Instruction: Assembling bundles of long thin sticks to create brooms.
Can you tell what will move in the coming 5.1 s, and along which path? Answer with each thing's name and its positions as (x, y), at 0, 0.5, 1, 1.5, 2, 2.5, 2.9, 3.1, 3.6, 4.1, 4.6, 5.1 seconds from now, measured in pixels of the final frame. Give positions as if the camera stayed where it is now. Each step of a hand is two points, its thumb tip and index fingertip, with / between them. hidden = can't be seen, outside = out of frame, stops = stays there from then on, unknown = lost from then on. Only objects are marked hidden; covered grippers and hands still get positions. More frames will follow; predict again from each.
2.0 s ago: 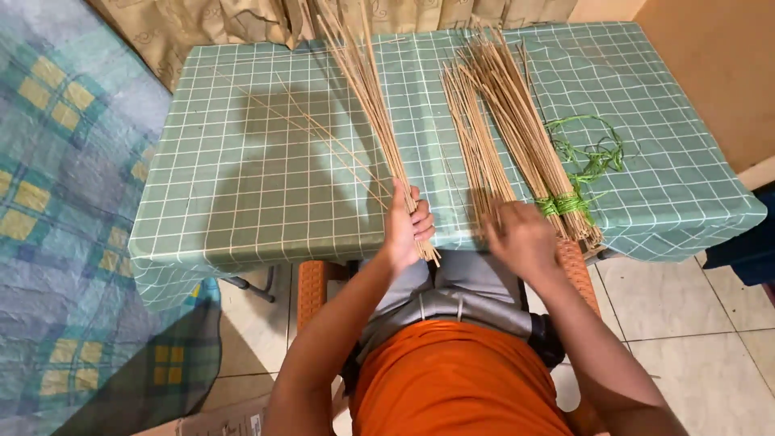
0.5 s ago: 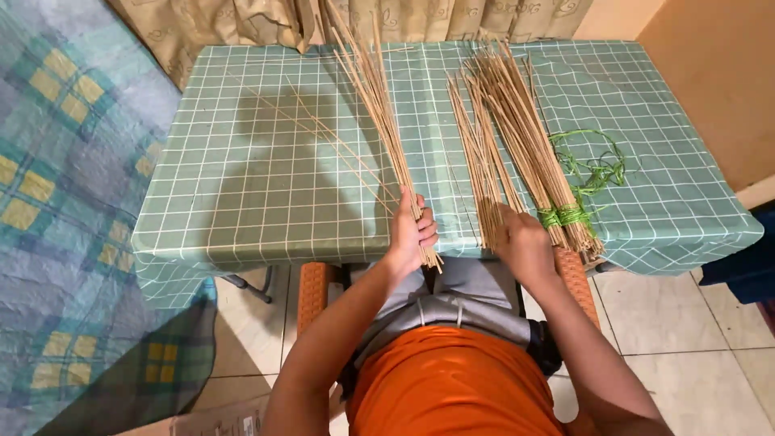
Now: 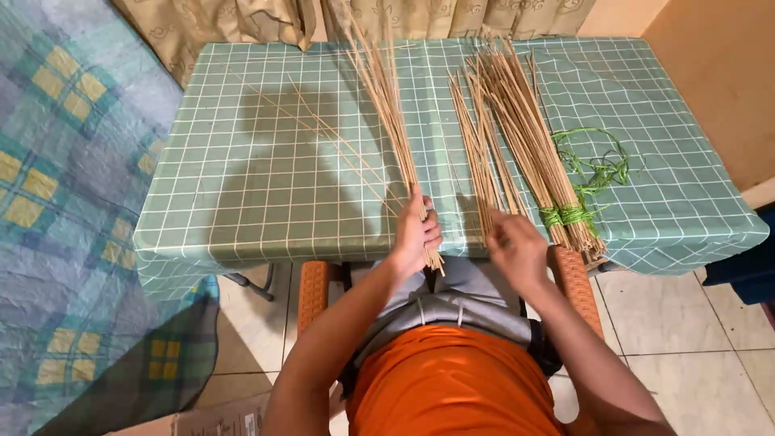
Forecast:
untied bundle of thin sticks: (394, 127) (423, 153) (407, 143) (396, 142) (407, 139) (389, 138) (391, 138) (397, 136) (401, 145) (427, 139) (433, 131) (444, 140)
left hand: (410, 187)/(427, 205) (451, 197)/(448, 211) (433, 195)/(438, 215) (415, 188)/(424, 205) (409, 190)/(432, 213) (397, 184)/(419, 206) (407, 186)/(427, 205) (434, 187)/(432, 205) (430, 193)/(429, 206) (435, 194)/(440, 204) (432, 198)/(436, 209) (439, 206)/(444, 217)
right hand: (488, 233)/(487, 220) (451, 252)/(444, 245) (443, 269)/(433, 263) (433, 296)/(423, 269) (438, 286)/(439, 259) (487, 246)/(490, 247) (474, 247)/(475, 249) (445, 271)/(444, 272) (439, 275)/(433, 269) (450, 254)/(464, 232) (440, 258)/(434, 239) (454, 264)/(440, 220)

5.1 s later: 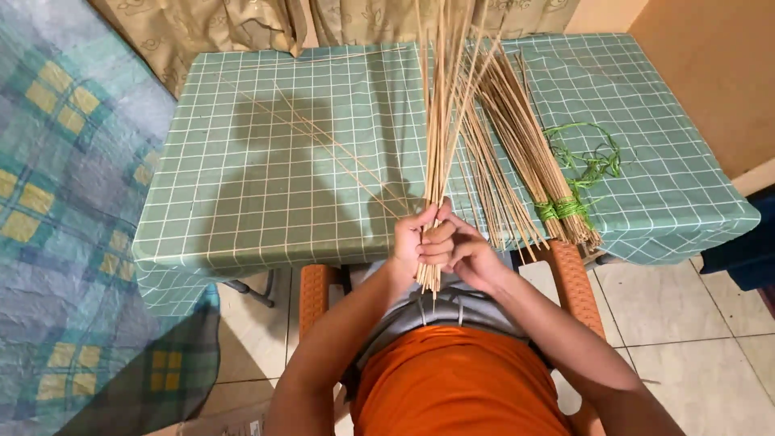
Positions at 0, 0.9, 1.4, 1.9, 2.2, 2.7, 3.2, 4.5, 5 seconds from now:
untied bundle of thin sticks: (438, 139) (412, 131) (407, 140) (404, 138) (405, 133) (388, 131) (406, 135) (396, 141) (400, 147)
left hand: (436, 204)/(442, 214) (432, 184)/(443, 209) (418, 185)/(432, 202) (417, 182)/(431, 203) (415, 184)/(433, 207) (403, 178)/(419, 202) (432, 188)/(435, 204) (392, 178)/(420, 205) (394, 179)/(420, 205)
right hand: (453, 261)/(438, 218) (447, 200)/(445, 199) (431, 225)/(436, 199) (433, 297)/(434, 240) (436, 266)/(446, 233) (497, 215)/(501, 200) (470, 230)/(467, 223) (463, 265)/(460, 259) (468, 288)/(463, 278)

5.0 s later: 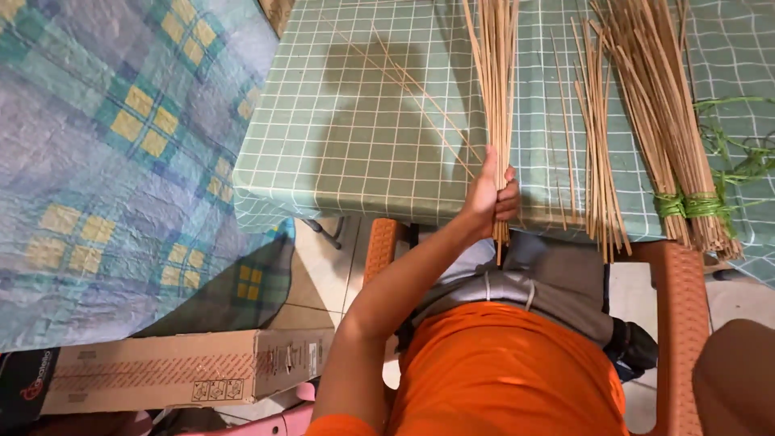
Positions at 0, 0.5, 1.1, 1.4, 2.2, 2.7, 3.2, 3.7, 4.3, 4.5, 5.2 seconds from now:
untied bundle of thin sticks: (499, 107) (505, 105) (511, 101) (513, 107) (497, 107) (515, 105) (489, 94) (494, 96) (497, 98) (499, 101) (498, 108)
loose pile of thin sticks: (597, 148) (597, 148) (597, 148) (597, 148) (597, 148) (597, 148) (590, 149) (590, 142) (581, 150) stops
left hand: (484, 144)/(509, 178) (489, 147)/(513, 181) (497, 152)/(515, 185) (535, 161)/(528, 183) (473, 149)/(507, 179) (499, 158)/(524, 187) (478, 146)/(503, 175) (482, 148)/(505, 178) (486, 152)/(507, 179) (500, 152)/(517, 178) (541, 165)/(530, 183)
right hand: (555, 282)/(551, 270) (570, 238)/(573, 224) (603, 212)/(605, 218) (539, 248)/(538, 250) (502, 286)/(518, 267) (513, 262)/(541, 260) (569, 233)/(613, 201) (587, 226)/(591, 201) (598, 217)/(598, 204) (595, 217)/(592, 205) (522, 249)/(517, 239)

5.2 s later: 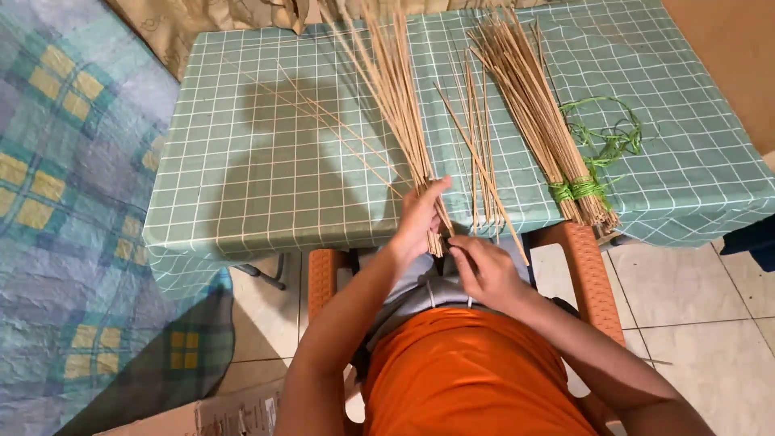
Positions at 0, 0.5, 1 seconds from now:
untied bundle of thin sticks: (406, 127) (410, 122) (428, 124)
left hand: (451, 172)/(447, 189) (431, 166)/(439, 189) (421, 168)/(445, 198)
right hand: (452, 250)/(446, 242) (441, 266)/(454, 253) (447, 277)/(453, 258)

